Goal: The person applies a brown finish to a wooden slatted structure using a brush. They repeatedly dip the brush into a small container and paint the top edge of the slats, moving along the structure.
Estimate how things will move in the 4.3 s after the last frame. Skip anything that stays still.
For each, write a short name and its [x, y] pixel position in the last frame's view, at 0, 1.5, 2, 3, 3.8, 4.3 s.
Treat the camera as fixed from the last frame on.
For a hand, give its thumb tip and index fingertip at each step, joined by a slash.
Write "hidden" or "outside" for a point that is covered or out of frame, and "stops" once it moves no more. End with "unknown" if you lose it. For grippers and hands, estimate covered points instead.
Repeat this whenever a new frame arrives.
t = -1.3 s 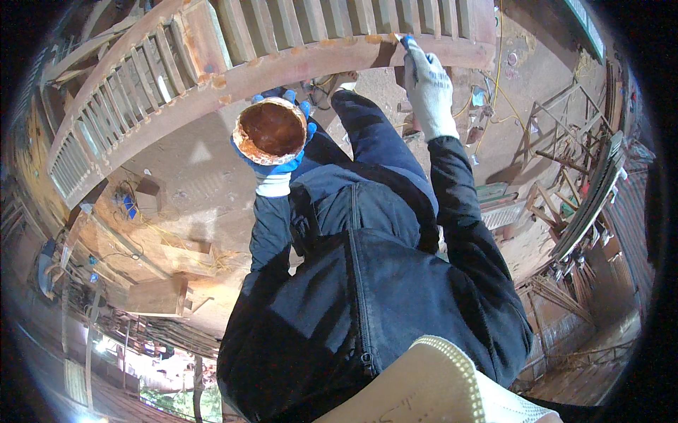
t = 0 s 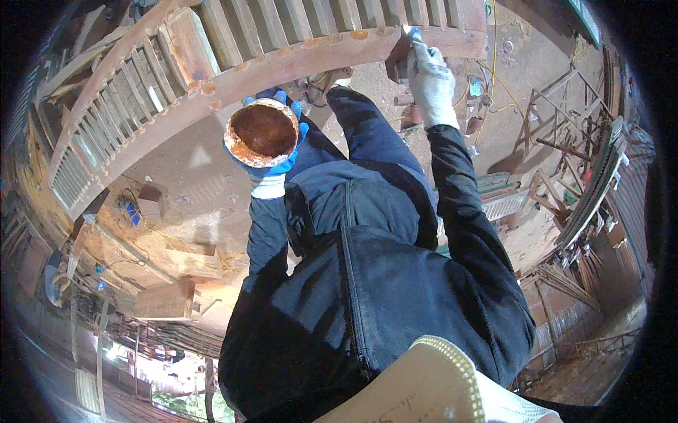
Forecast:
small metal putty knife: [411, 34] [430, 33] [421, 36] [420, 39] [433, 31] [430, 34]
right hand: [414, 54]/[414, 40] [433, 54]/[436, 34] [424, 57]/[424, 43] [427, 57]/[426, 40] [435, 53]/[438, 34] [433, 57]/[432, 39]

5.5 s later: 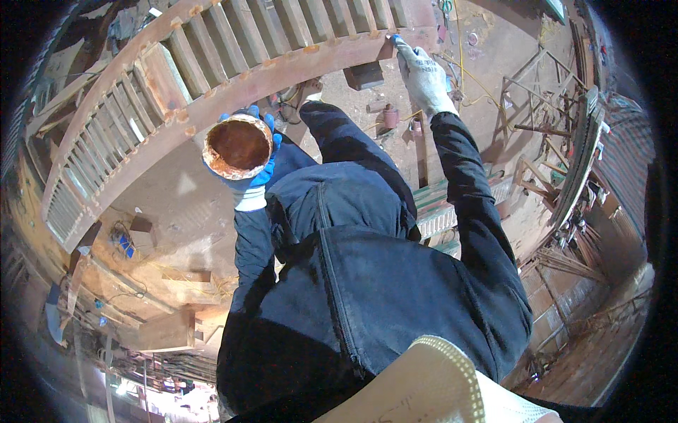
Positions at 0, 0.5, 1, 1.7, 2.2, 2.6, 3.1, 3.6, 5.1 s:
small round container of brown filler: [238, 147] [239, 147] [235, 149] [244, 144] [285, 118] [302, 112] [319, 114] [310, 123] [287, 138]
small metal putty knife: [393, 39] [402, 32] [415, 59] [373, 81] [384, 104] [375, 108] [365, 113] [420, 61] [414, 28]
left hand: [213, 148]/[232, 117] [236, 148]/[237, 118] [205, 147]/[220, 117] [206, 144]/[231, 112] [236, 118]/[273, 82] [260, 112]/[291, 76] [268, 113]/[294, 82] [262, 122]/[287, 94] [235, 136]/[271, 101]
right hand: [401, 56]/[396, 40] [406, 49]/[404, 31] [422, 60]/[412, 59] [370, 92]/[370, 91] [407, 112]/[399, 101] [331, 120]/[327, 108] [388, 117]/[380, 105] [432, 74]/[421, 64] [422, 50]/[417, 32]

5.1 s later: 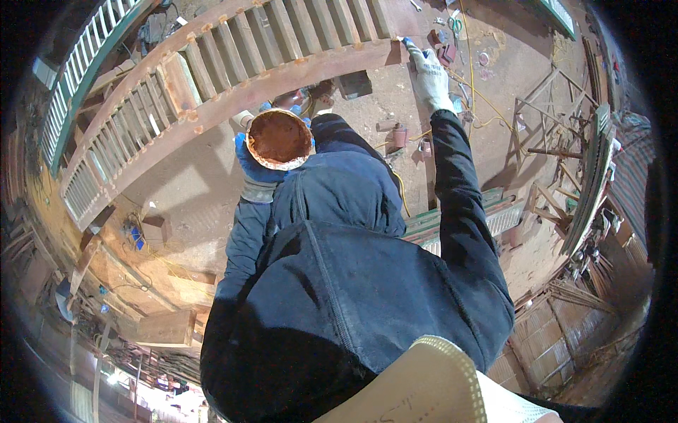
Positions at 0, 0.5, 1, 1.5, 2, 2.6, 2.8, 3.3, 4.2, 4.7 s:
small round container of brown filler: [279, 140] [279, 143] [272, 142] [277, 137] [269, 139] [274, 140] [275, 141] [269, 143] [268, 143] [263, 143]
small metal putty knife: [405, 41] [407, 43] [419, 53] [417, 48] [418, 62] [423, 57] [419, 61] [410, 43] [404, 53] [408, 38]
right hand: [413, 62]/[407, 45] [417, 67]/[409, 48] [424, 73]/[423, 54] [421, 72]/[420, 56] [421, 87]/[418, 67] [426, 81]/[426, 58] [425, 81]/[423, 62] [417, 64]/[415, 45] [412, 78]/[407, 55] [413, 62]/[407, 40]

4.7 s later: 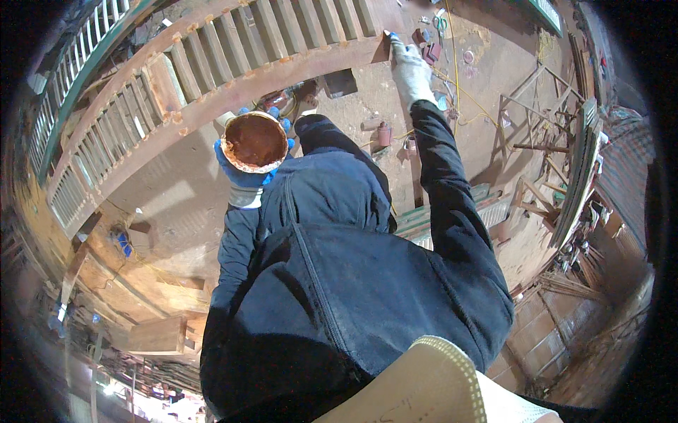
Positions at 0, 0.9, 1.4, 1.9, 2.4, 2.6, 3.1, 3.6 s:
small round container of brown filler: [246, 145] [237, 146] [223, 146] [304, 124] [391, 81] [375, 81] [339, 58] [337, 44]
small metal putty knife: [390, 36] [412, 50] [404, 78] [458, 37] [432, 54] [410, 63] [374, 24] [375, 42]
right hand: [395, 60]/[389, 38] [411, 69]/[412, 53] [410, 88]/[404, 82] [464, 43]/[455, 41] [447, 67]/[436, 55] [419, 68]/[414, 59] [392, 18]/[379, 20] [384, 33]/[376, 35]

